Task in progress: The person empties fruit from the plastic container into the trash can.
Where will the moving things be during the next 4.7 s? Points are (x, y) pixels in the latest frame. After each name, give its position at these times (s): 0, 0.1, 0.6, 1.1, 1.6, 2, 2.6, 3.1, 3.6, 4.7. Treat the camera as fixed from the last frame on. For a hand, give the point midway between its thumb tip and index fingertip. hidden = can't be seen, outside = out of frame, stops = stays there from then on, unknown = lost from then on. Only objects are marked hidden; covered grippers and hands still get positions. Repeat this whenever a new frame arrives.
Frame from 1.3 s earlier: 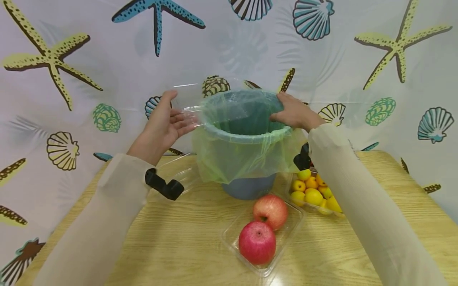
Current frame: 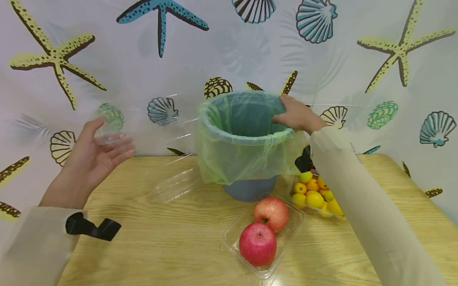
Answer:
empty clear plastic tray: (147, 121) (147, 124) (143, 148) (151, 167) (162, 182) (176, 196) (188, 208) (188, 215) stops
left hand: (111, 124) (108, 126) (111, 143) (119, 160) (129, 176) (142, 188) (157, 202) (159, 208) (160, 211) (147, 206)

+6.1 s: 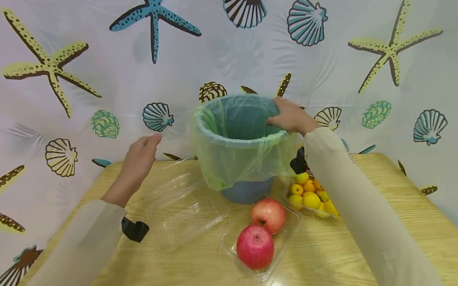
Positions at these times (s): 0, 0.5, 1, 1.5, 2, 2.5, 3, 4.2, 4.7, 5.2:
left hand: (155, 135) (179, 106) (194, 97) (207, 107) (206, 110) unknown

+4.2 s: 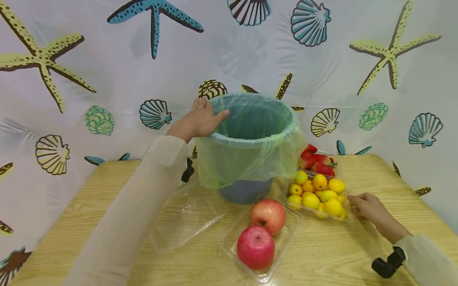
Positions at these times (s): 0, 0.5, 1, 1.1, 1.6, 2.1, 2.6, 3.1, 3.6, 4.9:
clear plastic loquat tray: (317, 199) (319, 199) (322, 201) (323, 203) (328, 199) (331, 185) (332, 160) (340, 127) (325, 102) (273, 101)
bunch of yellow loquats: (317, 195) (318, 195) (322, 197) (323, 199) (328, 195) (330, 181) (332, 156) (339, 123) (323, 97) (273, 98)

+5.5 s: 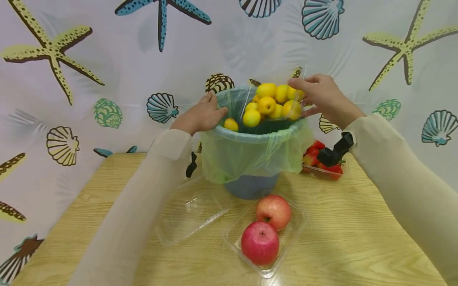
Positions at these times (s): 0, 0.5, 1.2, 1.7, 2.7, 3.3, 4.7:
clear plastic loquat tray: (273, 102) (272, 102) (266, 102) (265, 102) (286, 94) (331, 103) (348, 173)
bunch of yellow loquats: (273, 103) (275, 104) (254, 116) hidden hidden hidden hidden
right hand: (275, 90) (269, 90) (261, 93) (262, 92) (295, 88) (331, 95) (348, 163)

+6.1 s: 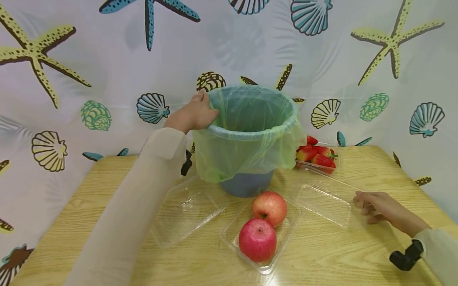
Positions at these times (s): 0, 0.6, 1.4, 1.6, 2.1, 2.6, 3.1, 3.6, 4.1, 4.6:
clear plastic tray of strawberries: (316, 156) (316, 156) (316, 156) (316, 156) (318, 156) (319, 156) (320, 155) (323, 152) (326, 148) (332, 141)
right hand: (329, 191) (329, 159) (315, 153) (316, 154) (314, 156) (314, 154) (316, 152) (320, 149) (325, 145) (330, 140)

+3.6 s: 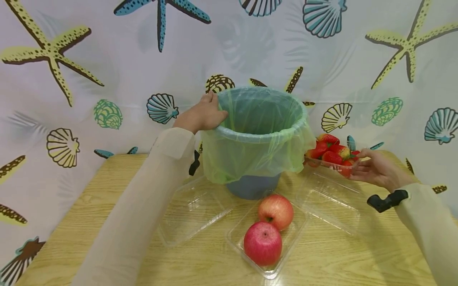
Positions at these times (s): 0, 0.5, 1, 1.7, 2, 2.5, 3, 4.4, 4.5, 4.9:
clear plastic tray of strawberries: (332, 156) (336, 152) (342, 145) (346, 129) (354, 119) (354, 101) (342, 91) (276, 103) (275, 103) (269, 105)
right hand: (330, 152) (334, 148) (340, 144) (346, 131) (356, 120) (358, 106) (346, 97) (287, 90) (284, 90) (275, 93)

